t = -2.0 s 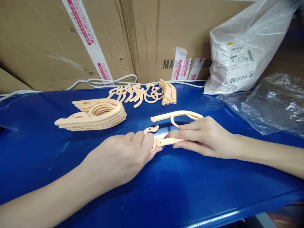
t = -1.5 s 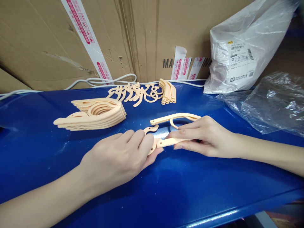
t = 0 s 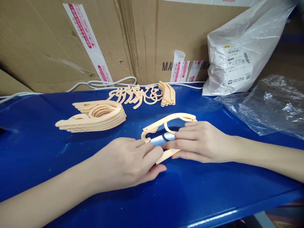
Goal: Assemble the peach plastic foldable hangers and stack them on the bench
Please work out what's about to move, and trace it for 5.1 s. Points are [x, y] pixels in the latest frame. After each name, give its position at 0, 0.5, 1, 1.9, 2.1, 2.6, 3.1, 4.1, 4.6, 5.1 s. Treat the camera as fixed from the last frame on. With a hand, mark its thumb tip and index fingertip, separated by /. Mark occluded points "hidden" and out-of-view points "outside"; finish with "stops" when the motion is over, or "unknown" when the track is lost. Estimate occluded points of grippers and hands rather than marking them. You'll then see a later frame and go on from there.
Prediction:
peach foldable hanger: [174, 133] [171, 134] [171, 138] [173, 134] [173, 125] [171, 119] [170, 121] [168, 126] [166, 144] [159, 163]
small peach hanger clip: [148, 141] [147, 141] [145, 142] [148, 121] [156, 120] [154, 115] [156, 126] [152, 125] [156, 128] [162, 136]
left hand: [161, 163]/[151, 161] [159, 154]/[149, 156] [161, 164]/[149, 164] [146, 156]/[160, 154] [142, 138]/[158, 138] [136, 129]/[152, 128] [151, 138]/[148, 136] [146, 133]/[135, 144] [155, 142]/[143, 144] [152, 148]/[156, 144]
right hand: [175, 158]/[165, 147] [176, 151]/[168, 140] [177, 123]/[171, 129] [176, 123]/[168, 124] [179, 115]/[170, 114] [178, 115]/[171, 103] [180, 112]/[170, 104] [177, 127]/[164, 123] [178, 163]/[167, 142] [174, 134]/[168, 131]

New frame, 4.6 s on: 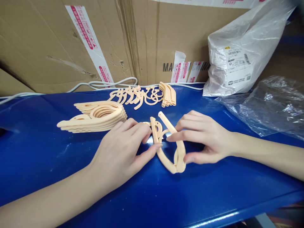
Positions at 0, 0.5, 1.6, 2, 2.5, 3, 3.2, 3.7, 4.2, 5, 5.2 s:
peach foldable hanger: [168, 144] [161, 164] [150, 147] [149, 142] [147, 141] [152, 140] [152, 138] [152, 136] [154, 136] stops
small peach hanger clip: [158, 129] [164, 136] [157, 127] [153, 123] [151, 120] hidden hidden hidden hidden hidden hidden
small peach hanger clip: [146, 124] [146, 124] [212, 110] [194, 114] [191, 117] [191, 109] [181, 118] [182, 124] [184, 127] [182, 133] [181, 132]
left hand: [157, 142]/[145, 145] [155, 148]/[158, 145] [149, 134]/[151, 133] [144, 129]/[146, 127] [148, 131]/[151, 127] [163, 151]/[158, 150] [162, 148]/[156, 150] [160, 144]/[157, 146] [161, 146]/[163, 142] [162, 148]/[159, 150] [161, 146]/[161, 148]
right hand: [181, 164]/[169, 143] [176, 135]/[170, 132] [201, 84]/[203, 95] [178, 126]/[179, 103] [183, 122]/[179, 114] [183, 112]/[183, 118] [181, 122]/[173, 124] [180, 128]/[178, 134] [176, 133]/[179, 139] [178, 137]/[185, 137] [177, 136]/[184, 137]

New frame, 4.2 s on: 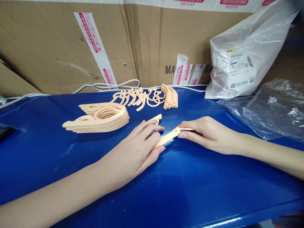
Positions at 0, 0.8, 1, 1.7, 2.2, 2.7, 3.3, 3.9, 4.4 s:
small peach hanger clip: [186, 129] [183, 135] [183, 134] [186, 130] [186, 132] [185, 135] [189, 134] [189, 136] [190, 150]
left hand: [163, 147]/[164, 144] [164, 149]/[161, 152] [163, 148]/[162, 150] [164, 146]/[167, 142] [164, 148]/[166, 145] [164, 148]/[166, 146] [165, 149]/[167, 149] [165, 148]/[166, 152] [159, 141]/[153, 149]
right hand: [177, 135]/[181, 141] [179, 139]/[186, 140] [179, 138]/[185, 139] [179, 136]/[185, 137] [181, 136]/[186, 135] [181, 136]/[187, 133] [182, 138]/[185, 133] [181, 139]/[186, 136] [186, 154]/[186, 152]

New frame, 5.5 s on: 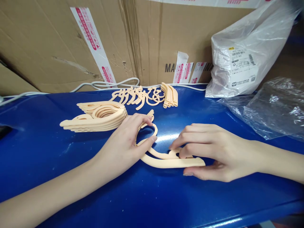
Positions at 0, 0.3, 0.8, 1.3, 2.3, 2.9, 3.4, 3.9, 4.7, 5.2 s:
peach foldable hanger: [159, 149] [159, 147] [158, 141] [160, 144] [167, 145] [164, 138] [165, 139] [159, 128] [91, 108] [91, 110]
small peach hanger clip: [172, 155] [175, 152] hidden hidden [154, 151] [150, 146] [151, 148] hidden hidden hidden
left hand: [156, 136]/[153, 127] [155, 136]/[154, 128] [162, 142]/[158, 134] [143, 134]/[162, 129] [164, 162]/[167, 128] [159, 156]/[163, 123] [169, 166]/[165, 122] [158, 144]/[163, 107] [88, 120]/[99, 93] [92, 118]/[101, 97]
right hand: [185, 172]/[185, 164] [185, 162]/[177, 158] [183, 145]/[167, 142] [186, 136]/[171, 141] [179, 169]/[169, 135] [178, 129]/[186, 138] [179, 138]/[186, 141] [190, 113]/[185, 132] [183, 136]/[171, 126] [182, 136]/[171, 127]

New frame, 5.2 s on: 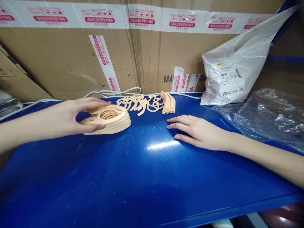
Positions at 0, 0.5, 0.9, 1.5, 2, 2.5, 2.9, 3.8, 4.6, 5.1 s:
curved peach hanger arm: hidden hidden hidden hidden hidden hidden hidden [165, 96] [181, 93] [156, 139]
left hand: [105, 121]/[110, 105] [105, 122]/[112, 106] [107, 123]/[111, 105] [106, 122]/[109, 104] [95, 127]/[99, 97] [131, 130]/[136, 105] [148, 156]/[157, 135] [148, 154]/[156, 133] [147, 155]/[155, 134] [146, 143]/[145, 141]
right hand: [175, 137]/[167, 130] [175, 137]/[167, 130] [175, 137]/[167, 130] [175, 137]/[167, 130] [175, 137]/[167, 130] [175, 137]/[167, 130] [175, 137]/[167, 130] [160, 97]/[171, 99] [177, 93]/[177, 88] [158, 145]/[153, 142]

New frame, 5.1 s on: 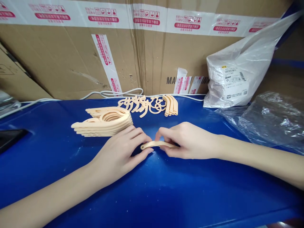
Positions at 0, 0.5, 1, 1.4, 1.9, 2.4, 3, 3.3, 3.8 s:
curved peach hanger arm: [161, 144] [165, 145] [164, 146] [158, 145] [159, 144] [164, 146] [163, 148] [163, 148] [165, 150]
curved peach hanger arm: hidden [174, 103] [180, 87] [163, 155] [160, 139] [163, 140] [163, 142] [162, 143] [163, 145]
peach hanger hook: [154, 108] [154, 108] [154, 108] [154, 108] [154, 108] [152, 108] [151, 110] [149, 126] [149, 134]
left hand: [151, 148]/[149, 146] [150, 146]/[139, 150] [148, 146]/[140, 149] [149, 145]/[146, 146] [151, 149]/[150, 143] [149, 147]/[150, 142] [146, 146]/[147, 142] [145, 147]/[146, 145] [144, 152]/[142, 147]
right hand: [163, 150]/[159, 147] [171, 101]/[177, 100] [180, 94]/[177, 88] [173, 156]/[176, 159] [168, 145]/[165, 143] [158, 113]/[158, 113] [156, 114]/[156, 115] [155, 132]/[156, 134] [147, 125]/[152, 130]

